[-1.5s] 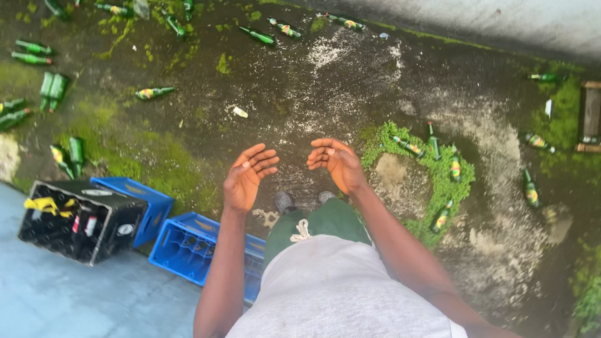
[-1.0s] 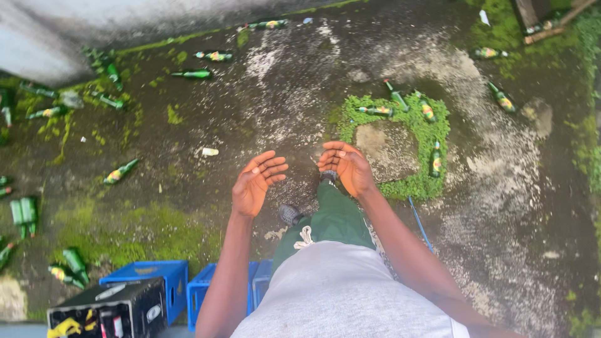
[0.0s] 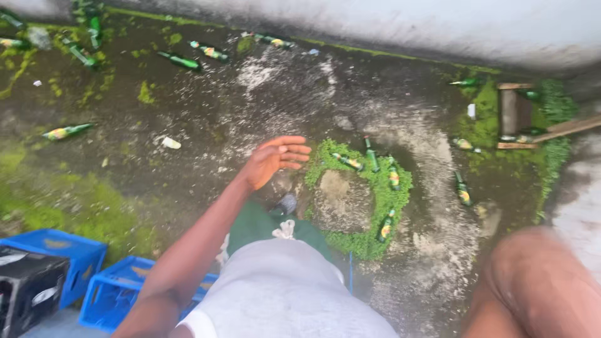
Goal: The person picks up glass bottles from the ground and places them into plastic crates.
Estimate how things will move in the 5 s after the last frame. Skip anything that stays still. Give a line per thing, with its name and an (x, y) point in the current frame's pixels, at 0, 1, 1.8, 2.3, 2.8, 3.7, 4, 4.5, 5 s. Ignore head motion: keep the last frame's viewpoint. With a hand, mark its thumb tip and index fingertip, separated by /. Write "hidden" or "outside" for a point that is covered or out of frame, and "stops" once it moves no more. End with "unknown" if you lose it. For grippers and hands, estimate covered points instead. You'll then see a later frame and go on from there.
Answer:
left hand: (284, 148)/(302, 140) outside outside (493, 5)/(499, 27) (528, 19)/(529, 44) outside outside outside outside
right hand: (481, 155)/(466, 148) outside (562, 13)/outside (508, 75)/(516, 70) (532, 81)/(537, 77) (591, 6)/(583, 1) (591, 17)/(584, 12) outside/(600, 42) outside

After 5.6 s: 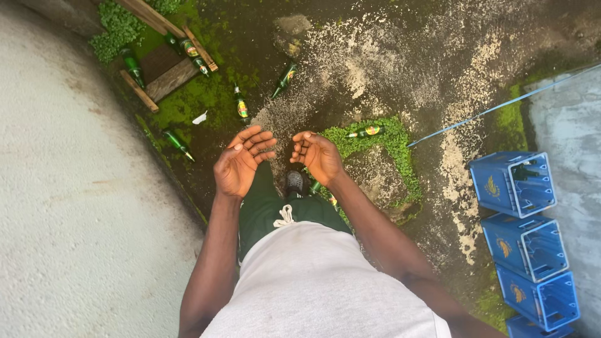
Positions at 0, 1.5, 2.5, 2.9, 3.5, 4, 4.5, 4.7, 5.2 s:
green glass beer bottle: (285, 81) (285, 81) (285, 81) (285, 81) (285, 81) (290, 77) (292, 79) (304, 67) (361, 25)
left hand: (239, 145)/(259, 128) outside outside/(258, 2) (266, 42)/(273, 45) (281, 67)/(280, 70) (290, 75)/(283, 68) (293, 72)/(288, 64) (304, 54)/(302, 50) outside
right hand: (308, 133)/(297, 138) (290, 15)/(284, 21) (328, 6)/(308, 19) (313, 41)/(300, 51) (302, 58)/(296, 70) (296, 63)/(291, 71) (302, 56)/(301, 64) (320, 39)/(327, 42) (402, 13)/(393, 16)

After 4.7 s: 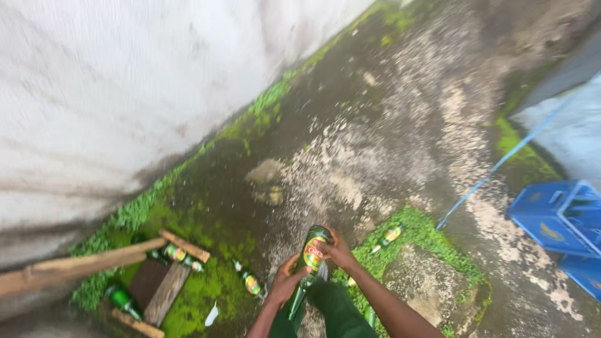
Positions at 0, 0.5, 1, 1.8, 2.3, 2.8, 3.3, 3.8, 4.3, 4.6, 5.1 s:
green glass beer bottle: (309, 263) (380, 274) outside outside outside outside outside outside outside outside outside
left hand: (308, 270)/(300, 253) (377, 306)/(383, 265) outside outside outside outside outside outside outside outside outside
right hand: (317, 241)/(321, 227) (430, 255)/(411, 244) outside outside outside outside outside outside outside outside outside

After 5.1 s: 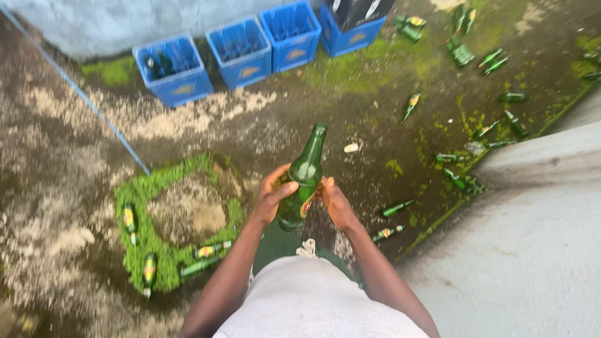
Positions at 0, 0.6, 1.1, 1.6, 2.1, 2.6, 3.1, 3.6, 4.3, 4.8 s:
green glass beer bottle: (303, 180) (250, 125) (211, 81) (207, 13) (190, 1) outside outside outside (146, 9) (163, 37)
left hand: (294, 187)/(299, 168) (245, 134)/(249, 116) (212, 98)/(210, 80) (210, 31)/(197, 12) (183, 22)/(184, 21) outside outside outside (152, 17)/(156, 26) (168, 46)/(171, 52)
right hand: (332, 180)/(304, 176) (277, 91)/(258, 94) (219, 46)/(214, 55) outside outside outside outside outside (152, 15)/(147, 6) (166, 42)/(161, 33)

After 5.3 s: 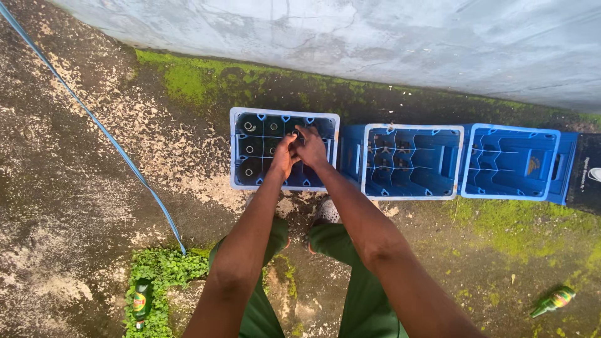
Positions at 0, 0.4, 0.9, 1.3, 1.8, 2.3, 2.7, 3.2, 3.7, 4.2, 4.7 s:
left hand: (293, 134)/(298, 134) (280, 137)/(296, 133) outside unknown
right hand: (293, 138)/(296, 123) (300, 139)/(296, 128) (387, 280)/(271, 254) unknown

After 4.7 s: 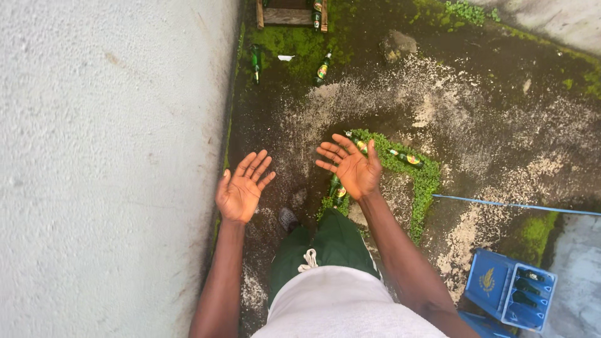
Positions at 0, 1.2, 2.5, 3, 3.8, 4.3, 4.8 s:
green glass beer bottle: (323, 69) (323, 69) (323, 69) (323, 69) (323, 69) (325, 58) (335, 16)
left hand: (226, 172)/(253, 154) outside outside outside (316, 47)/(317, 60) (324, 53)/(322, 57) (333, 5)/(334, 12)
right hand: (374, 141)/(334, 137) outside outside outside (344, 38)/(335, 53) (339, 37)/(331, 51) (356, 5)/(339, 13)

